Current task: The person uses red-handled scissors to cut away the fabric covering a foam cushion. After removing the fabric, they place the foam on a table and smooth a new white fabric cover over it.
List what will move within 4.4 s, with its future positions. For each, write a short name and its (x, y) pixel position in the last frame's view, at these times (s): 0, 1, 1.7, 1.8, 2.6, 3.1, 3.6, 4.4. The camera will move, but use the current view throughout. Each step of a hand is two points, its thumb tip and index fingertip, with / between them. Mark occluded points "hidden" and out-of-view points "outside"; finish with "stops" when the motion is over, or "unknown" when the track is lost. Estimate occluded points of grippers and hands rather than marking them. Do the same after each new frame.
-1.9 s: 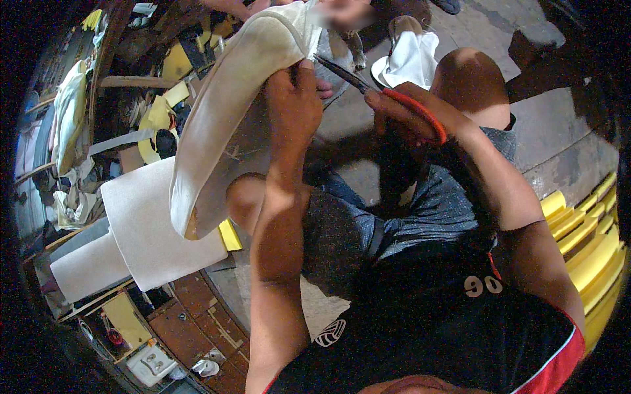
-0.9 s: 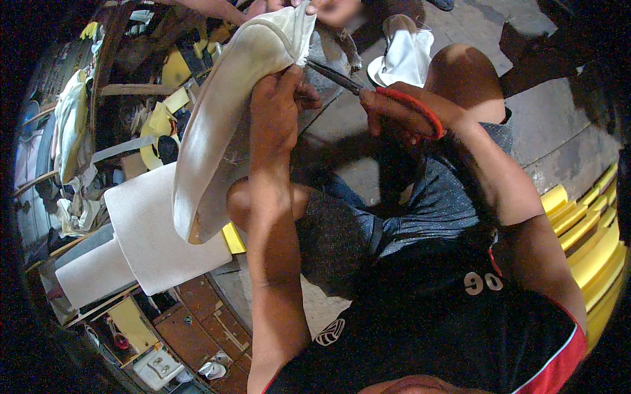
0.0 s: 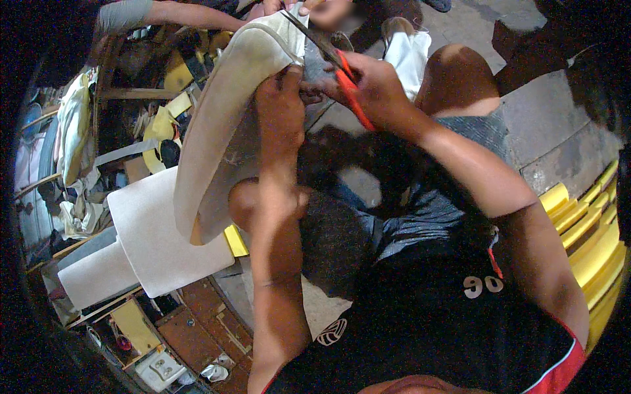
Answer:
red-handled scissors: (337, 61) (351, 49) (329, 46) (331, 41) (329, 63) (353, 66) (353, 59) (351, 58)
left hand: (301, 68)/(303, 63) (308, 75)/(313, 73) (302, 50)/(297, 51) (295, 46)/(288, 49) (281, 37)/(279, 41) (276, 41)/(274, 45) stops
right hand: (329, 78)/(331, 66) (312, 45)/(314, 56) (316, 55)/(318, 50) (315, 54)/(316, 47) (311, 77)/(328, 90) (336, 79)/(377, 94) (337, 78)/(375, 82) (335, 79)/(374, 78)

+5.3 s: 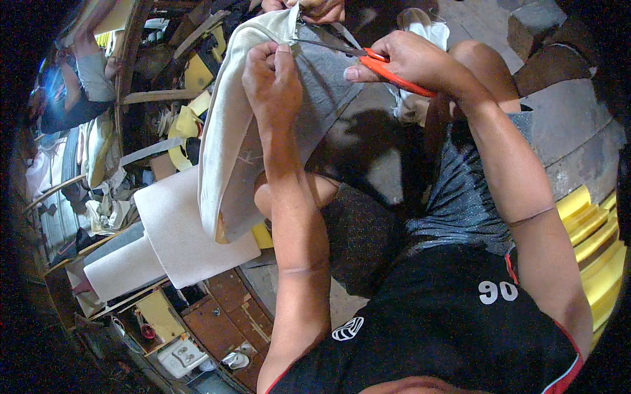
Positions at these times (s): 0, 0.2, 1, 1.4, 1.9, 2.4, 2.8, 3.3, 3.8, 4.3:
left hand: (284, 47)/(281, 48) (284, 46)/(281, 49) (285, 50)/(281, 50) (290, 50)/(284, 51) (292, 50)/(286, 50) (293, 51)/(286, 49) (296, 56)/(291, 55) (296, 57)/(293, 58) (297, 62)/(295, 63) (299, 58)/(299, 62)
right hand: (351, 81)/(388, 77) (349, 80)/(386, 76) (356, 78)/(393, 73) (355, 76)/(395, 80) (348, 72)/(384, 95) (344, 72)/(375, 90) (346, 70)/(380, 101) (350, 75)/(382, 107) (345, 69)/(374, 106) (346, 66)/(376, 109)

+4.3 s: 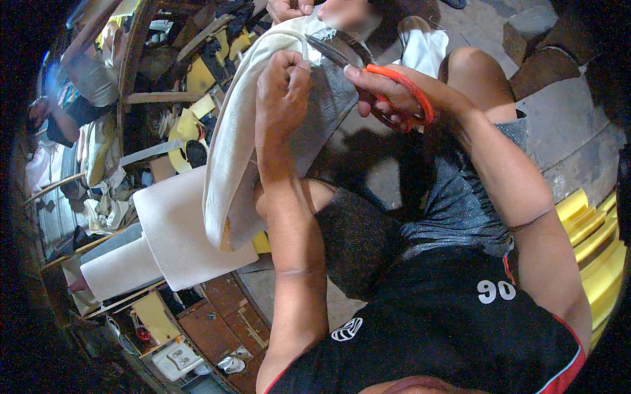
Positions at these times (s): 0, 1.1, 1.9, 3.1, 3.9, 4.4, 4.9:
red-handled scissors: (367, 70) (368, 67) (369, 64) (373, 63) (372, 78) (364, 70) (399, 60)
foam cushion with off-white fabric cover: (244, 128) (243, 129) (241, 132) (245, 132) (259, 127) stops
left hand: (304, 62)/(304, 66) (308, 67)/(306, 70) (311, 78)/(308, 79) (314, 90)/(313, 93) (336, 96)/(332, 98) (338, 61)/(329, 84) (336, 70)/(324, 93)
right hand: (350, 70)/(377, 112) (353, 73)/(378, 107) (353, 72)/(382, 101) (355, 69)/(384, 102) (342, 83)/(347, 95) (345, 85)/(361, 90) (382, 73)/(425, 94)

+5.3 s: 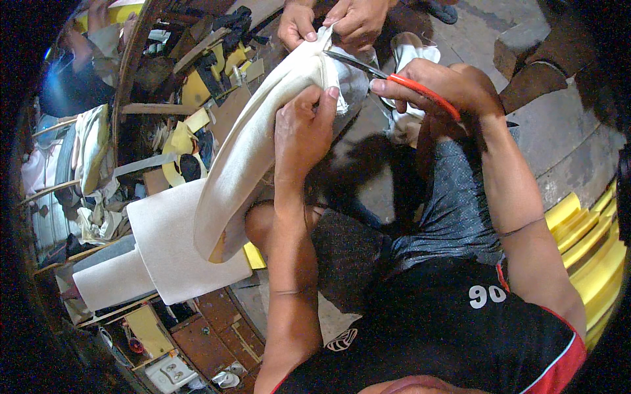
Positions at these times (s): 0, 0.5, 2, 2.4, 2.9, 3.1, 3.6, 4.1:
foam cushion with off-white fabric cover: (258, 143) (254, 142) (254, 144) (253, 144) (258, 147) (264, 148) (267, 150) (271, 151)
left hand: (334, 88)/(321, 110) (331, 89)/(318, 110) (337, 111)/(319, 129) (337, 122)/(318, 138) (347, 139)/(329, 150) (342, 148)/(326, 157) (351, 150)/(335, 159) (357, 161)/(344, 163)

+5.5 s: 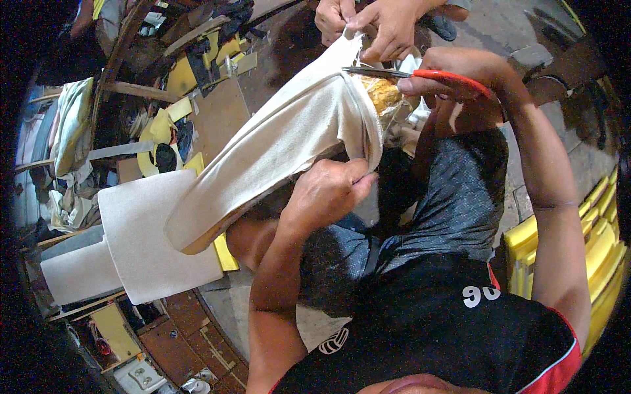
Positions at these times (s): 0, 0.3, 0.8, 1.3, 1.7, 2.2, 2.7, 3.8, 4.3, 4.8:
red-handled scissors: (414, 74) (415, 79) (396, 133) (393, 134) (415, 144) (439, 114) (424, 97) (414, 92) stops
foam cushion with off-white fabric cover: (288, 140) (291, 140) (292, 140) (275, 143) (283, 148) (298, 145) (297, 146) (300, 150) stops
left hand: (371, 180)/(355, 179) (370, 196)/(350, 197) (372, 180)/(356, 182) (370, 87)/(344, 101) (374, 107)/(354, 113) (375, 137)/(362, 144) (374, 139)/(362, 146) (378, 164)/(374, 161) (378, 167)/(374, 164) (377, 175)/(376, 168)
right hand: (402, 90)/(437, 104) (405, 99)/(436, 107) (375, 144)/(382, 152) (369, 148)/(370, 145) (398, 160)/(403, 153) (432, 130)/(460, 135) (415, 111)/(459, 122) (413, 111)/(443, 116) (420, 107)/(444, 105) (414, 105)/(438, 109)

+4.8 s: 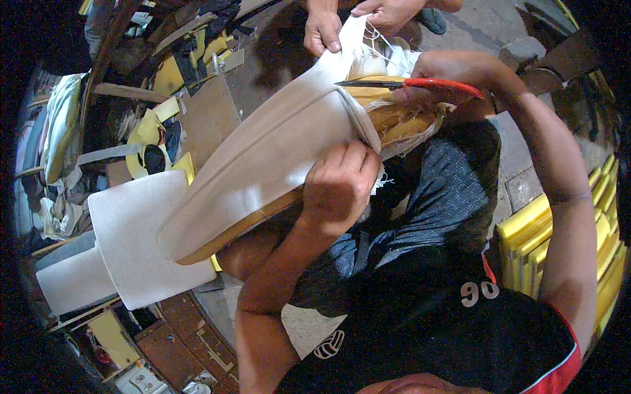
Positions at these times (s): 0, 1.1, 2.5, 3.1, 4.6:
red-handled scissors: (405, 84) (406, 78) (385, 80) (378, 83) (351, 67)
foam cushion with off-white fabric cover: (288, 146) (287, 152) (284, 153) (290, 141) (271, 111)
left hand: (368, 168)/(367, 162) (365, 201)/(367, 182) (368, 209)/(367, 197) (368, 212)/(367, 200) (359, 208)/(354, 199)
right hand: (404, 97)/(428, 100) (401, 99)/(430, 100) (378, 100)/(423, 98) (373, 99)/(407, 93) (344, 84)/(385, 86)

